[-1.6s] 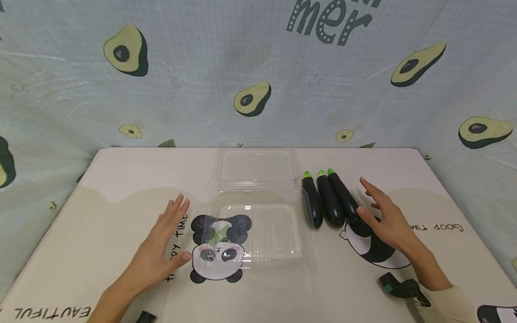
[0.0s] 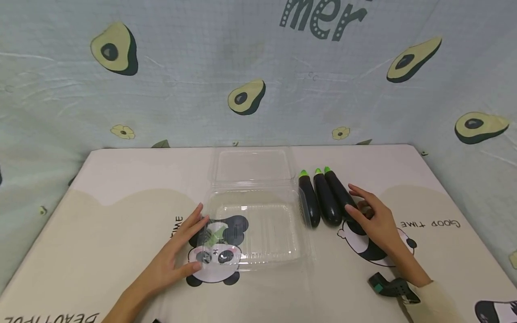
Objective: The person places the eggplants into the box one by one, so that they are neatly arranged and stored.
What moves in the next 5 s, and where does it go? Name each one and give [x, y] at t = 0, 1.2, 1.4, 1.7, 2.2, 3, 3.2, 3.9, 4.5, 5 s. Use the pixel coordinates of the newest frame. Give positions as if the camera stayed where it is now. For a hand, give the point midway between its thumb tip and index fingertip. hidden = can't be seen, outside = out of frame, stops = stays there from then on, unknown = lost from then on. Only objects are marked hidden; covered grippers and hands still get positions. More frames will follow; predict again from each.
dark purple eggplant: [340, 193] [343, 192] [343, 191] [345, 189] [349, 183] [344, 170] [337, 167] [310, 168] [281, 184] [270, 197]
right hand: [346, 199] [344, 199] [346, 199] [347, 198] [353, 193] [351, 181] [344, 180] [321, 181] [296, 196] [279, 205]

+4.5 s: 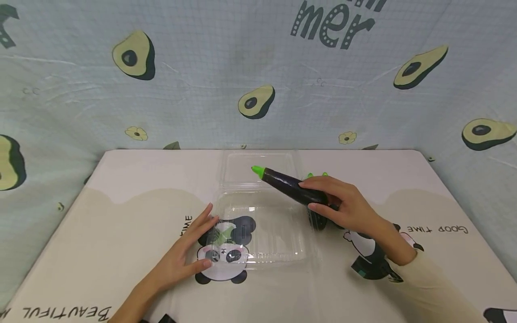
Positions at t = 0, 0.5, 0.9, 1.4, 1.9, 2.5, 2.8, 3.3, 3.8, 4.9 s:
dark purple eggplant: [290, 186] [279, 199] [271, 204] [264, 211] stops
right hand: [304, 198] [287, 207] [280, 212] [273, 218] [271, 217] [271, 217] [272, 216] [273, 214] [272, 213] [289, 194]

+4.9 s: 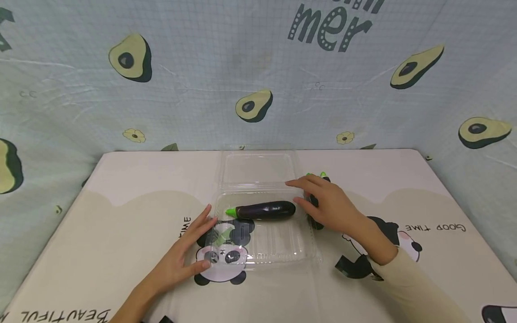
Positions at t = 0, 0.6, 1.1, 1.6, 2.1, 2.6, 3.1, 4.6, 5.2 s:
dark purple eggplant: [326, 179] [326, 179] [326, 179] [326, 179] [326, 179] [333, 200] [334, 200] [336, 195] [334, 194]
right hand: [287, 194] [314, 194] [329, 195] [336, 197] [333, 201] [331, 203] [332, 202] [339, 198] [337, 195]

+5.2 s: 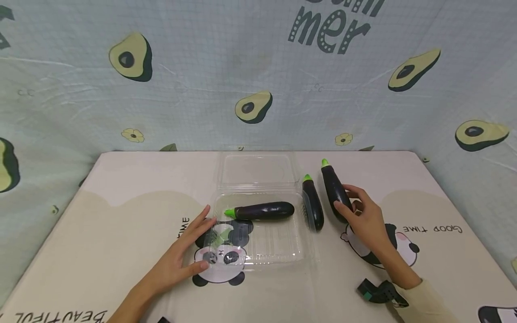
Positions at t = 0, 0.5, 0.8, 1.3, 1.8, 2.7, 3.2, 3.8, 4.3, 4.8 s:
dark purple eggplant: [336, 191] [331, 186] [328, 184] [319, 184] [307, 186] [280, 199] [268, 211] [262, 219] [260, 224] [258, 224]
right hand: [336, 195] [333, 191] [330, 189] [321, 189] [309, 192] [283, 206] [271, 216] [266, 223] [265, 228] [263, 226]

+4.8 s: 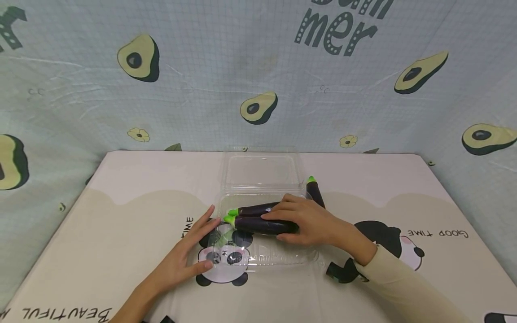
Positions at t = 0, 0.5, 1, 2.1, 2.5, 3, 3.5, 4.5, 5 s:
right hand: [266, 227] [266, 228] [266, 228] [267, 230] [268, 229] [272, 222] [288, 212] [316, 192] [315, 196]

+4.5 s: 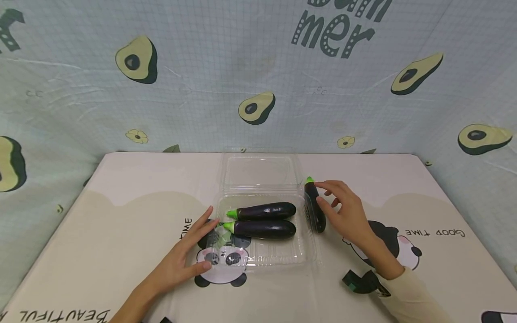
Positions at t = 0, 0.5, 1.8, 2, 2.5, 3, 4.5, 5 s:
dark purple eggplant: [314, 205] [314, 205] [319, 205] [319, 205] [321, 205] [321, 205] [333, 186] [318, 189]
right hand: [314, 193] [313, 196] [314, 201] [313, 201] [312, 202] [315, 200] [328, 185] [313, 190]

